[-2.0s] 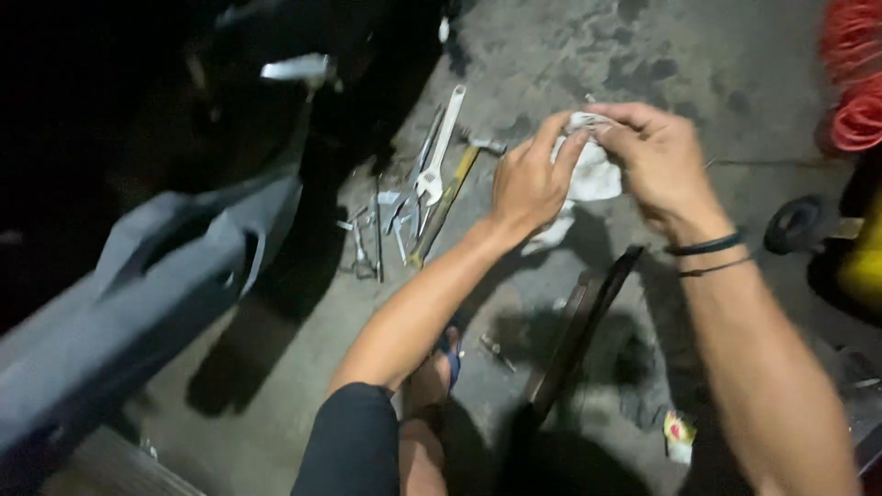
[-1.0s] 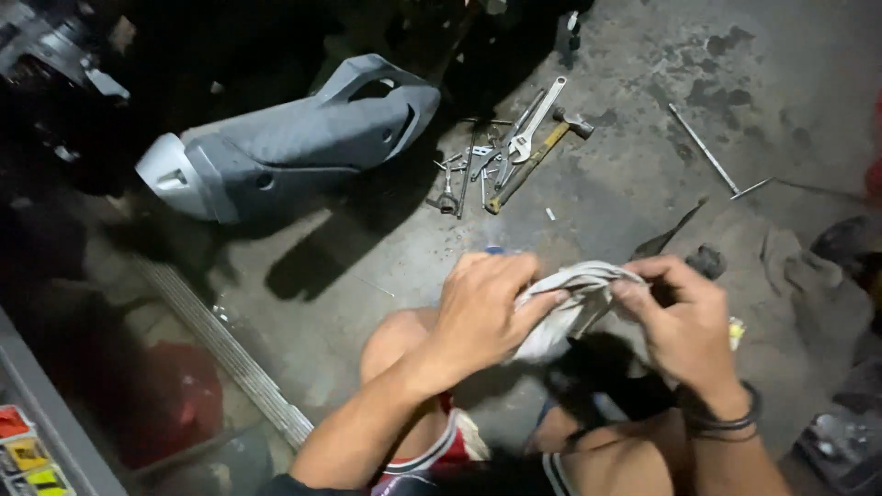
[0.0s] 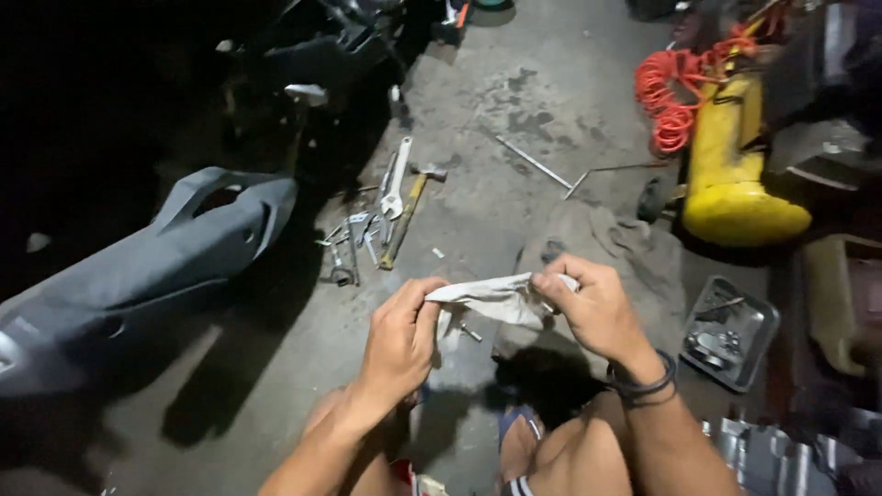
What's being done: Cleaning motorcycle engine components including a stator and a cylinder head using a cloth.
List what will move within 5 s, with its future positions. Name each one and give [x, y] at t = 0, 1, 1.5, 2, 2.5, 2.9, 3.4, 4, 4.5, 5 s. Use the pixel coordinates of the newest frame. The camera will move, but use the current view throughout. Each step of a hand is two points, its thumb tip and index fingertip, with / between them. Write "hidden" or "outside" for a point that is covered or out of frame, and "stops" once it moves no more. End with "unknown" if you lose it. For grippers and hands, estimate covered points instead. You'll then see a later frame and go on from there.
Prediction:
white cloth: [493, 299] [650, 309] [619, 314] [622, 277] [678, 331] [687, 299] [490, 230] [533, 239] [480, 271] [431, 303]
small yellow and white tube: [595, 303] [595, 303] [595, 303] [595, 303] [595, 303] [595, 303] [589, 304] [719, 289] [714, 345] [685, 360]
large gray-brown cloth: [606, 269] [606, 269] [606, 269] [606, 269] [606, 269] [606, 269] [606, 269] [606, 269] [606, 269] [596, 300]
left hand: [433, 295]/[452, 287] [633, 288]/[626, 285] [586, 302]/[591, 297] [584, 277]/[591, 274] [589, 297]/[590, 298] [584, 293]/[565, 299] [477, 200]/[467, 213] [560, 248]/[525, 218] [548, 267]/[551, 261] [526, 329]/[503, 307]
right hand: [536, 272]/[541, 290] [678, 302]/[668, 297] [647, 328]/[628, 312] [646, 277]/[636, 272] [743, 329]/[736, 345] [770, 311]/[774, 311] [606, 304]/[617, 300] [741, 300]/[707, 278] [684, 343]/[704, 361] [669, 367]/[670, 378]

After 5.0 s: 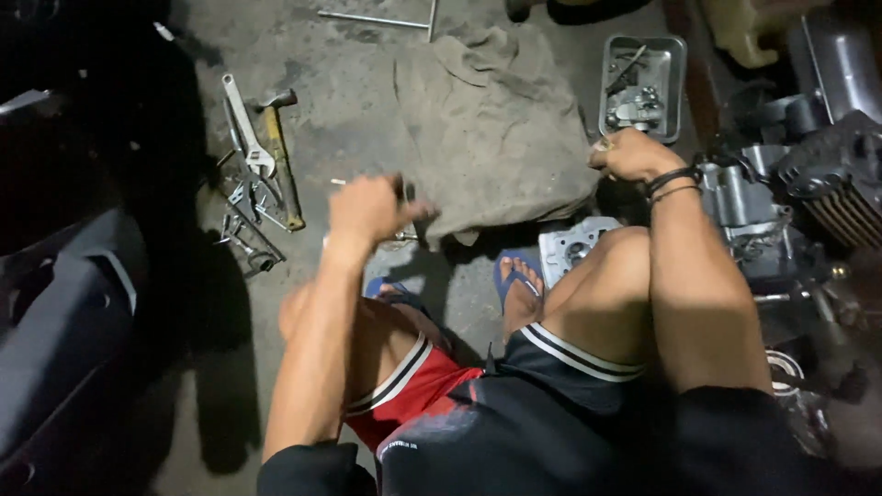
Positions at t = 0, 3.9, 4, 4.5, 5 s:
white cloth: [328, 242] hidden hidden [326, 212] hidden
small yellow and white tube: [602, 143] hidden [726, 38] [626, 199] hidden
large gray-brown cloth: [489, 138] outside [522, 19] [501, 114] [533, 92]
left hand: [431, 211]/[403, 202] [246, 17]/outside [314, 104]/[332, 81] [398, 239]/[400, 227] [393, 218]/[390, 194]

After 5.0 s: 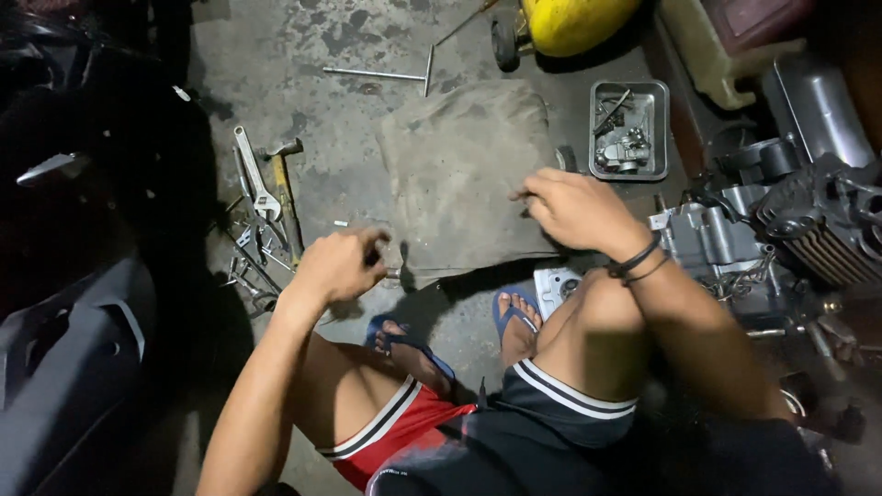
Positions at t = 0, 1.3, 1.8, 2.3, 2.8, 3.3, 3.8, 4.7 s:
white cloth: hidden [555, 141] [515, 165] [472, 207] [478, 225] stops
small dark gray rag: [373, 249] [441, 156] [455, 147] [455, 147] [455, 147] [454, 150] [496, 149] [488, 156]
left hand: [387, 266]/[385, 242] [430, 144]/[428, 137] [473, 192]/[448, 152] [468, 213]/[477, 192] [466, 235]/[443, 167] [422, 160]/[427, 157] [474, 135]/[477, 122] [459, 134]/[463, 122]
right hand: [528, 204]/[525, 200] [617, 130]/[611, 112] [542, 155]/[539, 142] [515, 200]/[517, 177] [522, 201]/[526, 185] [508, 192]/[510, 159] [538, 125]/[509, 115] [509, 162]/[512, 142]

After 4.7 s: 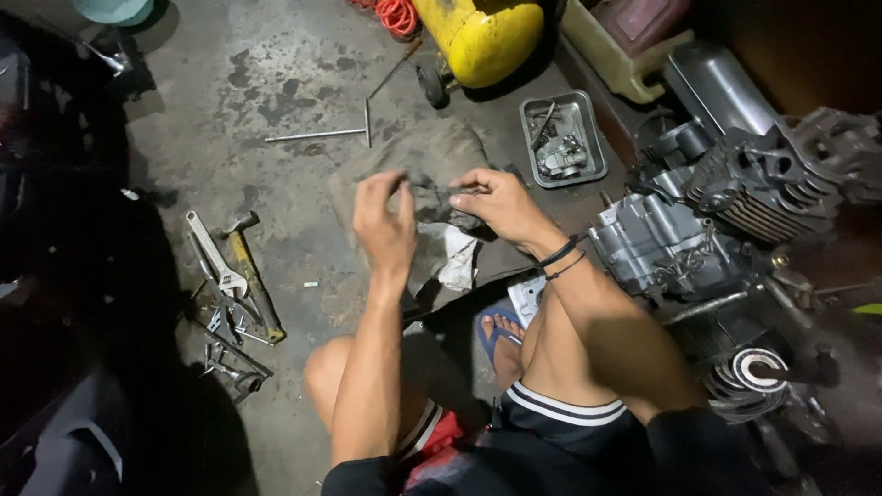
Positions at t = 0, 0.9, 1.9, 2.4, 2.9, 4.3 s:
small dark gray rag: [430, 197] [491, 190] hidden hidden hidden hidden
silver cylinder head: [827, 158] [827, 158] [827, 158] [827, 158] [827, 158] [822, 120]
left hand: [398, 183]/[399, 171] [487, 199]/[476, 158] outside outside [752, 125]/[703, 126] [422, 255]/[426, 244]
right hand: [451, 198]/[450, 179] [491, 187]/[487, 166] unknown

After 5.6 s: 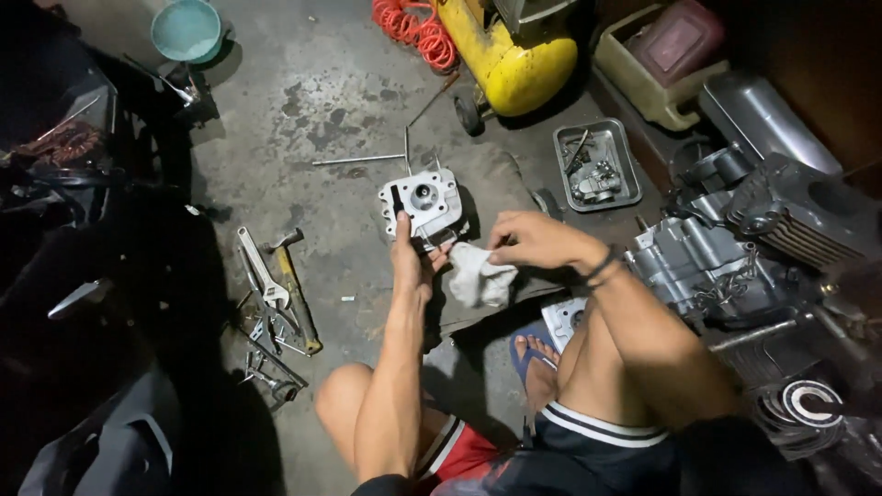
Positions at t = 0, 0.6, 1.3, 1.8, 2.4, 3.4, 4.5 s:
white cloth: [480, 276] [500, 245] [458, 287] [432, 276] [464, 289] [474, 305] [475, 297]
left hand: [403, 208]/[415, 225] [418, 244]/[410, 249] [426, 284]/[429, 274] [391, 298]/[378, 281] [435, 293]/[421, 285] [463, 290]/[459, 284] [471, 286]/[463, 287]
right hand: [497, 256]/[495, 253] [506, 204]/[504, 212] [478, 274]/[465, 254] [451, 261]/[442, 253] [471, 264]/[462, 259] [469, 278]/[471, 276] [465, 255]/[466, 251]

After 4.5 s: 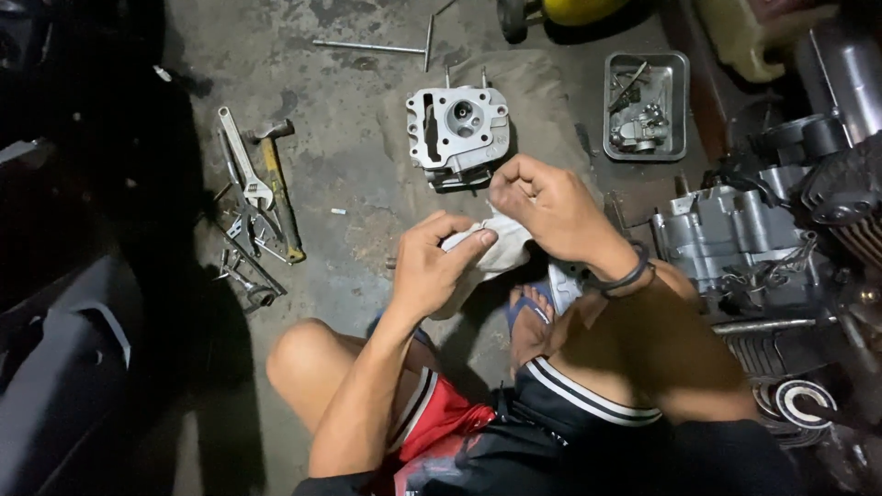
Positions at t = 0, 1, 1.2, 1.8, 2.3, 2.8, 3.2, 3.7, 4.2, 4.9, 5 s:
white cloth: [489, 245] [496, 212] [502, 223] [502, 224] [486, 207] [489, 199] [476, 210] [482, 222] [479, 214] stops
left hand: [491, 234]/[481, 232] [483, 234]/[473, 219] [508, 250]/[489, 234] [486, 228]/[482, 236] [472, 232]/[476, 218] [478, 227]/[471, 215] [463, 214]/[449, 203] [466, 225]/[473, 212] [481, 221]/[459, 199] [473, 224]/[476, 209] [470, 224]/[477, 210]
right hand: [492, 194]/[492, 189] [509, 196]/[508, 193] [514, 191]/[511, 192] [487, 245]/[496, 219] [504, 199]/[508, 191] [485, 223]/[491, 193] [494, 211]/[495, 193] [494, 221]/[487, 205] [497, 191]/[500, 179] [493, 215]/[491, 201] [494, 215]/[490, 203]

